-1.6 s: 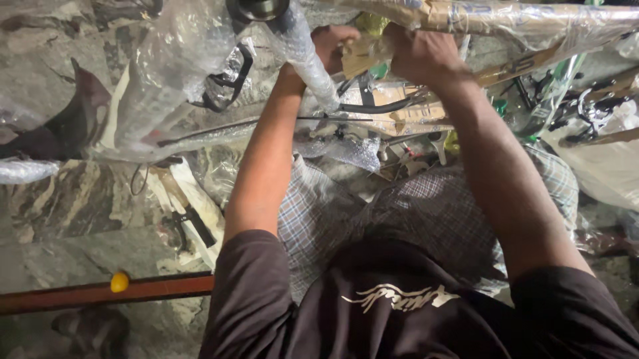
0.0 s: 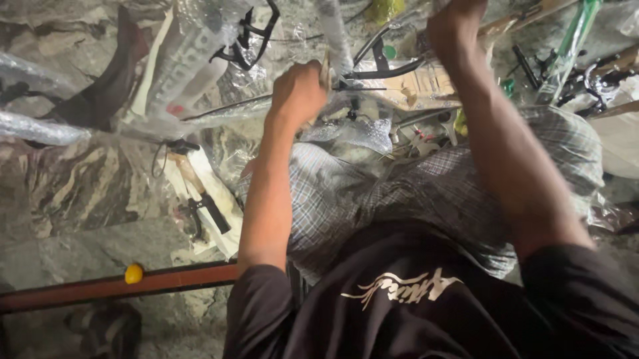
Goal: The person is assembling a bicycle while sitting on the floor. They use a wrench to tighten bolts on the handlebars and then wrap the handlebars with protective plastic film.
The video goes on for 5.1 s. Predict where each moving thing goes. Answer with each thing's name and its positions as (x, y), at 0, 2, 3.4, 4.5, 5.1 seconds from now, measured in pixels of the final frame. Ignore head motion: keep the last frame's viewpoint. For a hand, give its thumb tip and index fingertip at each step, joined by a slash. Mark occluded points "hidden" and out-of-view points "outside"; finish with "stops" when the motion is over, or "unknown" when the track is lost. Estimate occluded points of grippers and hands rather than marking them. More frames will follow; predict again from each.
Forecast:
wrapped black bicycle frame: (334, 35) hidden (341, 69) hidden (332, 54)
right hand: outside (434, 18)/outside (400, 64)/(397, 52) outside outside

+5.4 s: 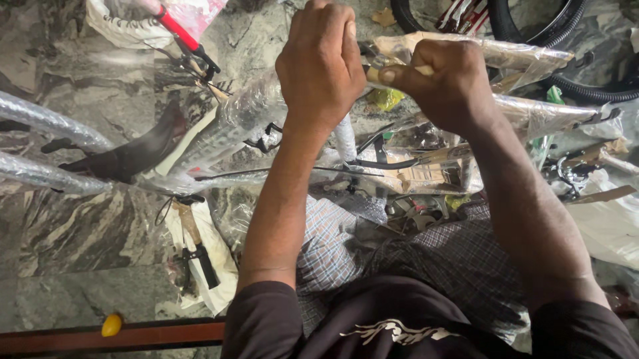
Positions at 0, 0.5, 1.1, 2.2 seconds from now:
wrapped black bicycle frame: (341, 125) (343, 128) (338, 113) (356, 113)
taped brown cardboard wrapping piece: (377, 62) (377, 62) (396, 77) (415, 195)
small yellow utility knife: (394, 73) (386, 119) (433, 77) hidden
clear plastic film strip: hidden (396, 59) (392, 54) (421, 72)
left hand: (350, 23)/(349, 19) (357, 23)/(347, 17) (430, 99)/(428, 62) (412, 208)/(423, 203)
right hand: (385, 80)/(424, 92) (388, 121)/(396, 124) (437, 87)/(442, 72) (499, 55)/(494, 69)

